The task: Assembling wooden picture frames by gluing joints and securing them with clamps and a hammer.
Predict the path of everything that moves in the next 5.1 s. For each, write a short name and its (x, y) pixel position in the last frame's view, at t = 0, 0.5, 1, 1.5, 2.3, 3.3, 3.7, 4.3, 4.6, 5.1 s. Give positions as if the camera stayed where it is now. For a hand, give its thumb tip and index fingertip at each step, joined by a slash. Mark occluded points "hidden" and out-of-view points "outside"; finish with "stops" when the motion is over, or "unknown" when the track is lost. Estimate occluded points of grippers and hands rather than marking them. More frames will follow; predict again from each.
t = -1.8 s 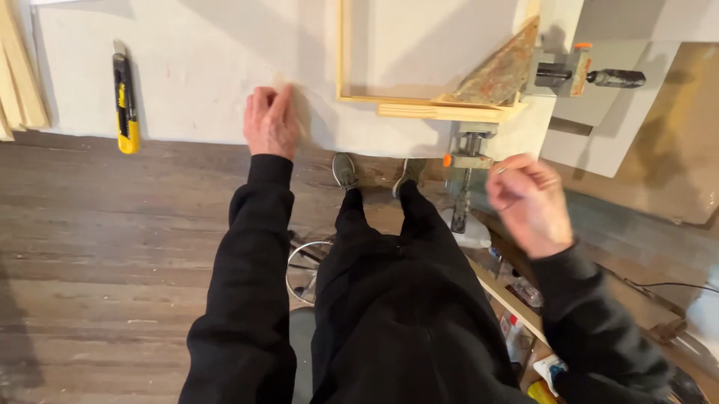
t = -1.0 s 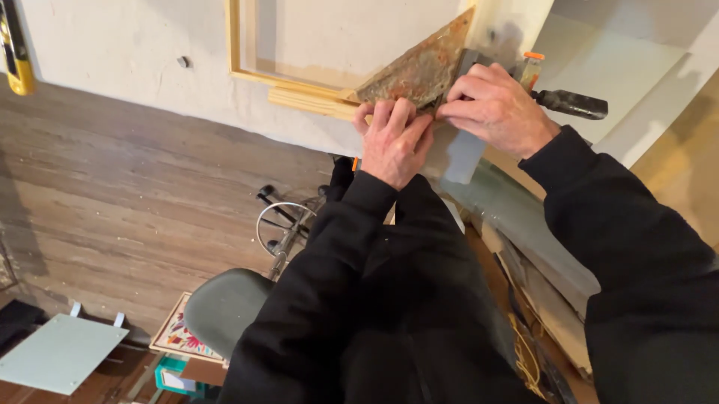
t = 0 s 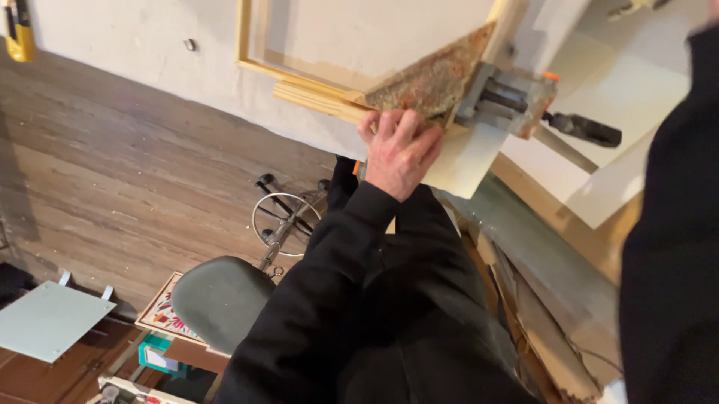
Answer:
wooden-handled hammer: hidden (508, 200) (491, 211) (484, 203) (488, 198) (526, 207) (470, 186) (442, 165) (437, 168) (462, 172)
left hand: (438, 144)/(438, 136) (438, 154)/(438, 149) (438, 154)/(435, 150) (440, 155)/(435, 149) (442, 154)/(436, 147) (412, 131)/(412, 59) (411, 130)/(418, 56) (407, 128)/(411, 55) stops
right hand: (694, 13)/(685, 8) (508, 253)/(521, 231) (495, 267)/(509, 242) (493, 263)/(507, 238) (490, 260)/(505, 236) (488, 277)/(504, 252) (446, 252)/(455, 248) (436, 229)/(446, 232) (436, 224)/(448, 231) (445, 228)/(455, 230)

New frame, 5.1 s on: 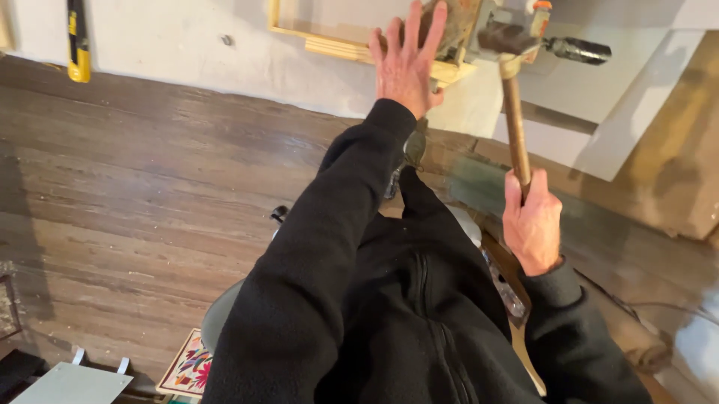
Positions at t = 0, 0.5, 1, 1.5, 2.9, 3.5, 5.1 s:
wooden-handled hammer: (513, 110) (513, 107) (637, 5) hidden hidden hidden hidden
rusty triangular metal plate: (454, 25) (454, 25) (454, 25) (454, 25) (454, 25) (454, 25) outside
grey screw clamp with black handle: (541, 39) (541, 39) (541, 39) (541, 39) (525, 21) (521, 20) (570, 24)
grey screw clamp with black handle: (397, 175) (397, 175) (397, 175) (397, 175) (398, 116) (389, 126) hidden
left hand: (439, 89)/(437, 1) (444, 86)/outside (440, 104)/(443, 58) (451, 98)/(445, 72) (405, 172)/(382, 167) (371, 169)/(396, 176) (421, 48)/outside
right hand: (508, 173)/(518, 174) (505, 173)/(517, 177) (650, 81)/(641, 88) outside (590, 16)/(575, 63) (573, 31)/(589, 15) outside

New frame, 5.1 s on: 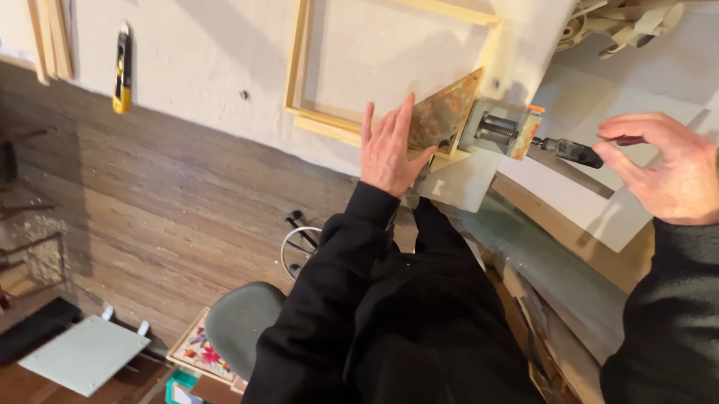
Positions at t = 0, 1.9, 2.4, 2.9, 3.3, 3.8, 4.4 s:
yellow and black utility knife: (122, 70) (122, 70) (122, 70) (122, 70) (122, 70) (207, 215) (451, 269)
light wooden picture frame: (391, 65) (392, 62) (395, 72) (397, 80) (399, 86) stops
rusty triangular metal plate: (443, 112) (399, 97) stops
short wooden spacer strip: (343, 134) (343, 134) (343, 134) (343, 134) (343, 134) (343, 134) (362, 165)
right hand: (601, 143)/(611, 125) (304, 203)/(318, 176) (323, 153)/(326, 123) (324, 166)/(313, 149) (321, 210)/(310, 202) (275, 230)/(254, 187) (454, 229)/(462, 219)

